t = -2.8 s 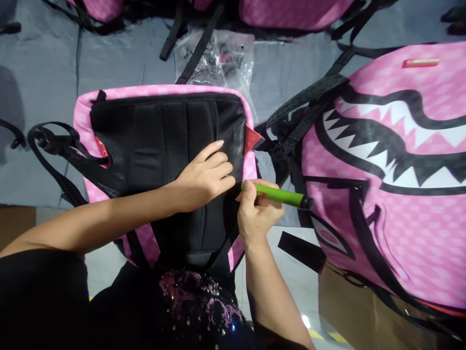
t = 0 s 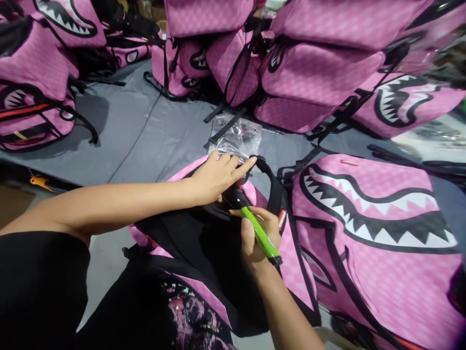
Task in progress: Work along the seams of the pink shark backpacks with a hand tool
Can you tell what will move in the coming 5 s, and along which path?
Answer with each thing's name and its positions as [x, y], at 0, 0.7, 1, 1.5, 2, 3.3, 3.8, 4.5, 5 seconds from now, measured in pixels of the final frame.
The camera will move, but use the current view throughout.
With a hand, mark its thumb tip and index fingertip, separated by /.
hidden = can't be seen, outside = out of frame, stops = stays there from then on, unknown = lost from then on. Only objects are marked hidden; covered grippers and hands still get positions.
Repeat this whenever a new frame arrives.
pink shark backpack with black back panel: [226, 243] [218, 234] [218, 232] [216, 227] [216, 227] [215, 224] [216, 226] [237, 248] [239, 248]
green pen-shaped hand tool: [258, 232] [254, 212] [248, 211] [244, 209] [243, 209] [240, 205] [244, 206] [229, 218] [232, 217]
left hand: [222, 193]/[253, 157] [227, 184]/[252, 159] [229, 182]/[249, 160] [226, 183]/[248, 161] [228, 183]/[248, 162] [230, 185]/[248, 164] [232, 188]/[247, 164] [195, 184]/[236, 157] [191, 178]/[229, 156]
right hand: [241, 219]/[249, 205] [240, 210]/[237, 201] [235, 209]/[229, 199] [233, 207]/[227, 200] [230, 206]/[227, 199] [235, 207]/[227, 198] [233, 206]/[225, 197] [218, 215]/[216, 207] [221, 216]/[218, 206]

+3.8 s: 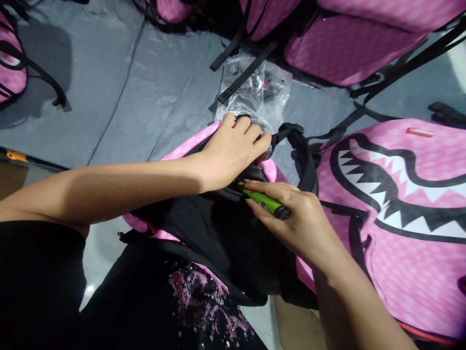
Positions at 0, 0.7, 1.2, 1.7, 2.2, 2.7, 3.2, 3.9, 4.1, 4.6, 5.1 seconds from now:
pink shark backpack with black back panel: [222, 219] [247, 245] [250, 246] [244, 235] [242, 230] [238, 230] [238, 228] [239, 226] [239, 227] [210, 230] [225, 213]
green pen-shaped hand tool: [264, 200] [243, 217] [247, 219] [220, 197] [219, 191] [214, 188] [212, 187] [219, 188] [219, 189] [366, 250] [295, 157]
left hand: [247, 172]/[273, 137] [197, 167]/[259, 127] [191, 161]/[248, 126] [193, 158]/[241, 125] [193, 153]/[241, 123] [194, 153]/[241, 122] [196, 157]/[242, 122] [195, 152]/[240, 123] [196, 151]/[240, 122] [183, 154]/[230, 123] [173, 154]/[215, 126]
right hand: [248, 200]/[238, 186] [228, 214]/[225, 203] [233, 216]/[228, 204] [207, 193]/[208, 180] [206, 186]/[207, 174] [204, 184]/[206, 172] [203, 185]/[202, 172] [204, 185]/[204, 171] [205, 185]/[206, 171] [329, 205]/[314, 184] unknown

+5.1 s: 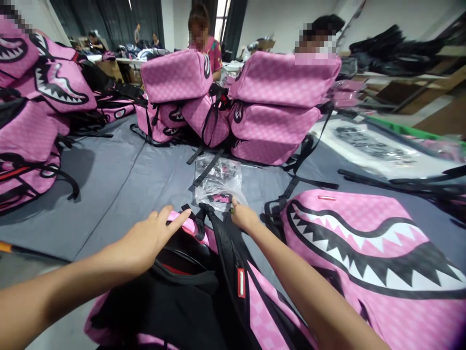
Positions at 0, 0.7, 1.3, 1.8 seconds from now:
pink shark backpack with black back panel: [200, 292] [198, 277] [198, 289] [192, 294]
green pen-shaped hand tool: [245, 230] [240, 203] hidden hidden

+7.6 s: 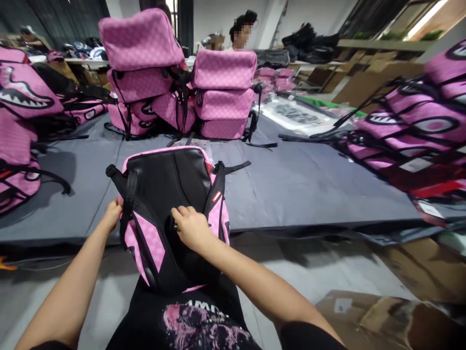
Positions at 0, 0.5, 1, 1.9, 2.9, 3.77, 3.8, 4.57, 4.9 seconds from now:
pink shark backpack with black back panel: [173, 219] [183, 219] [185, 213] [174, 205] [173, 201] [176, 202] [176, 201] [171, 195] [205, 242]
green pen-shaped hand tool: [175, 226] [208, 235] [206, 238] [226, 192] [224, 192] [224, 191] [224, 192] [248, 193] [254, 191]
left hand: [129, 198]/[126, 200] [214, 191]/[210, 184] [198, 177]/[187, 172] [202, 201]/[201, 194] [204, 198]/[201, 195] [204, 198]/[201, 195] [204, 198]/[201, 195] [203, 196]/[193, 194] [211, 215]/[205, 211]
right hand: [190, 222]/[182, 215] [202, 238]/[207, 230] [202, 235]/[205, 235] [216, 188]/[218, 191] [212, 190]/[214, 193] [211, 189]/[214, 193] [211, 189]/[214, 193] [228, 189]/[228, 186] [241, 189]/[243, 192]

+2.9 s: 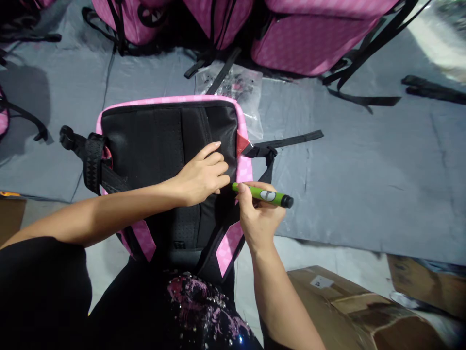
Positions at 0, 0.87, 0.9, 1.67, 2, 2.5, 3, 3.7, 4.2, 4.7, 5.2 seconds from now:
pink shark backpack with black back panel: [173, 183] [178, 183] [179, 183] [151, 226] [208, 291] [205, 257] [218, 240] [215, 236] [211, 225] [206, 224] [212, 231]
green pen-shaped hand tool: [262, 194] [264, 194] [264, 195] hidden [422, 329] [327, 251] [243, 242] [247, 228] [250, 212] [246, 139] [260, 151]
left hand: [223, 187]/[219, 182] [222, 187]/[219, 181] [223, 187]/[219, 181] [228, 251]/[204, 232] [231, 258]/[222, 246] [229, 225]/[226, 212] [213, 179]/[240, 134] [214, 180]/[257, 150] [219, 176]/[245, 143] [216, 179]/[237, 133] [204, 170]/[234, 138]
right hand: [242, 184]/[243, 188] [240, 184]/[242, 187] [240, 184]/[242, 187] [331, 310]/[326, 279] [368, 302]/[353, 283] [283, 230]/[283, 224] [226, 223]/[228, 219] [232, 223]/[236, 204] [235, 215]/[222, 202] [213, 177]/[230, 142] [238, 177]/[242, 145]

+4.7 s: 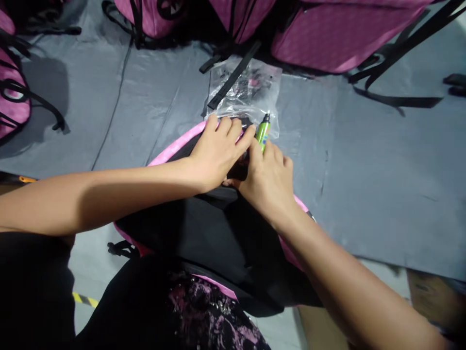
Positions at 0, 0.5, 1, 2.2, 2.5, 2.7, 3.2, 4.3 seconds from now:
pink shark backpack with black back panel: [215, 222] [221, 229] [226, 227] [221, 222] [221, 223] [221, 223] [215, 220] [220, 223]
green pen-shaped hand tool: [262, 136] [279, 148] [253, 192] [238, 187] [235, 184] [235, 185] [246, 193] [250, 193]
left hand: [227, 176]/[253, 129] [216, 166]/[250, 134] [226, 164]/[247, 134] [226, 162]/[247, 133] [226, 163]/[248, 134] [225, 164]/[250, 136] [227, 168]/[252, 136] [223, 162]/[248, 134]
right hand: [224, 174]/[245, 139] [251, 175]/[259, 141] [243, 194]/[234, 190] [248, 195]/[230, 193] [249, 195]/[230, 193] [248, 195]/[230, 192] [240, 193]/[232, 188] [243, 193]/[236, 188]

